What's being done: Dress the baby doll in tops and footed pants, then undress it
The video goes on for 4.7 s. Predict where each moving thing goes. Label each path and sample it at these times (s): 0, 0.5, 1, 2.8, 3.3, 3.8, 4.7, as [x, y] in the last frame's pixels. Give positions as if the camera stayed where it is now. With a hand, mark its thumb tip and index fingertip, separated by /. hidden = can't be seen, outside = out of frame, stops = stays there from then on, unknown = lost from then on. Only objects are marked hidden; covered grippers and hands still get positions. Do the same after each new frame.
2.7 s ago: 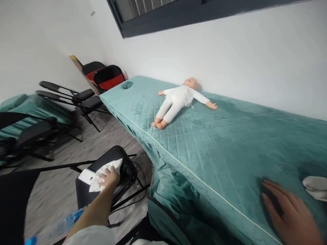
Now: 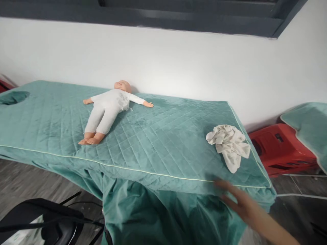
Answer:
white patterned long-sleeved baby top: [223, 137] [219, 132] [178, 139] [168, 131] stops
white patterned footed baby pants: [234, 151] [229, 152] [186, 130] hidden hidden [234, 146] [236, 145]

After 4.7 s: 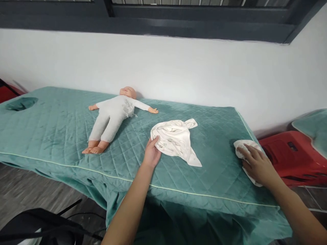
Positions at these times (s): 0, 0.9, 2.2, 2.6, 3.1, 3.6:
white patterned long-sleeved baby top: [175, 140] [190, 143] [187, 147] [185, 143] [183, 140] [183, 143]
white patterned footed baby pants: [249, 157] [256, 163] stops
left hand: [160, 136]/[160, 131] [184, 118]/[193, 115] [155, 121]/[153, 124] [177, 140]/[179, 134] [174, 131]/[169, 119] [175, 132]/[172, 122]
right hand: [245, 159]/[240, 149] [200, 117]/[191, 111] [217, 128]/[209, 123] [185, 140]/[179, 133] [191, 137]/[190, 128] [190, 134]/[190, 132]

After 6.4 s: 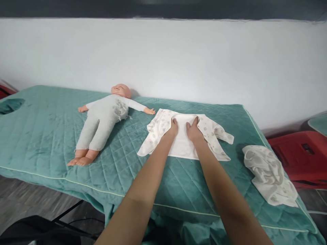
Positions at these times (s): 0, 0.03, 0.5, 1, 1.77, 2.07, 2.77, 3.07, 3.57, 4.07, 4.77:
right hand: [187, 124]/[196, 116] [187, 124]/[196, 116] [188, 122]/[198, 117] [186, 130]/[193, 121] [184, 152]/[188, 139] [171, 132]/[175, 122] [173, 125]/[174, 119] [169, 126]/[172, 121] [171, 129]/[170, 121] [171, 128]/[170, 121] [170, 125]/[170, 122]

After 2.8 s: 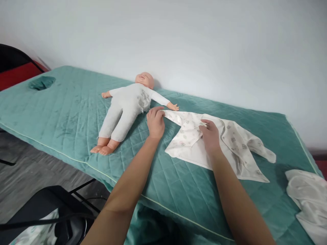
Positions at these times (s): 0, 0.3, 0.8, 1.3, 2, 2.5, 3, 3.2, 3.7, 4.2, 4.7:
left hand: [160, 116]/[165, 117] [154, 120]/[159, 114] [162, 118]/[163, 116] [170, 125]/[172, 124] [171, 146]/[174, 144] [160, 144]/[160, 138] [163, 145]/[168, 144] stops
right hand: [200, 127]/[201, 121] [196, 127]/[198, 122] [197, 131]/[196, 121] [197, 130]/[196, 121] [196, 126]/[195, 123] [190, 124]/[186, 116] [236, 138]/[229, 133] [247, 133]/[248, 125] [258, 146]/[261, 145] [269, 144]/[281, 144] [271, 144]/[271, 142]

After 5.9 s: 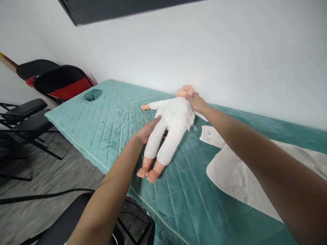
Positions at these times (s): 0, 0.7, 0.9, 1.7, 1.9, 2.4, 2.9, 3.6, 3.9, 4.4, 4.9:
baby doll with white cloth body: [174, 114] [311, 162] [302, 161] [310, 163] outside outside outside outside outside outside outside
white patterned long-sleeved baby top: [250, 176] [250, 176] [250, 176] [250, 172] [256, 173] [261, 177] [266, 181] [260, 176] [254, 173] [257, 159] [319, 184]
left hand: [161, 115]/[166, 122] [311, 173]/[284, 157] unknown
right hand: [185, 93]/[189, 94] [302, 118]/[304, 113] [314, 126]/[315, 122] [242, 137]/[241, 130] [256, 141]/[256, 132] [258, 151]/[261, 143] [252, 146]/[255, 138] outside outside outside/[325, 158] outside/[326, 158]

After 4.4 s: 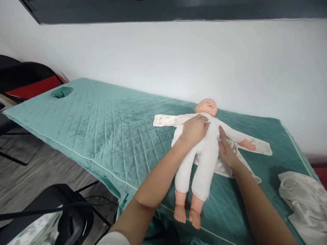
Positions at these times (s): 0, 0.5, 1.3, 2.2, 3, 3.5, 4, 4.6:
baby doll with white cloth body: [204, 133] [203, 136] [205, 135] [196, 129] [195, 129] [194, 128] [194, 128] [194, 131]
white patterned long-sleeved baby top: [181, 131] [192, 133] [197, 135] [231, 159] [228, 152] [230, 151] [240, 156] [238, 152]
left hand: [208, 124]/[207, 124] [190, 158]/[192, 150] [198, 137]/[199, 132] [234, 133]/[240, 132] [234, 135]/[237, 133] [231, 136]/[234, 133] [234, 136]/[232, 134] [223, 131]/[223, 126]
right hand: [216, 140]/[219, 127] [217, 138]/[221, 127] [216, 138]/[220, 126] [223, 146]/[215, 134] [256, 138]/[256, 142] [263, 135]/[258, 138] [279, 135]/[245, 130] [245, 146]/[239, 127]

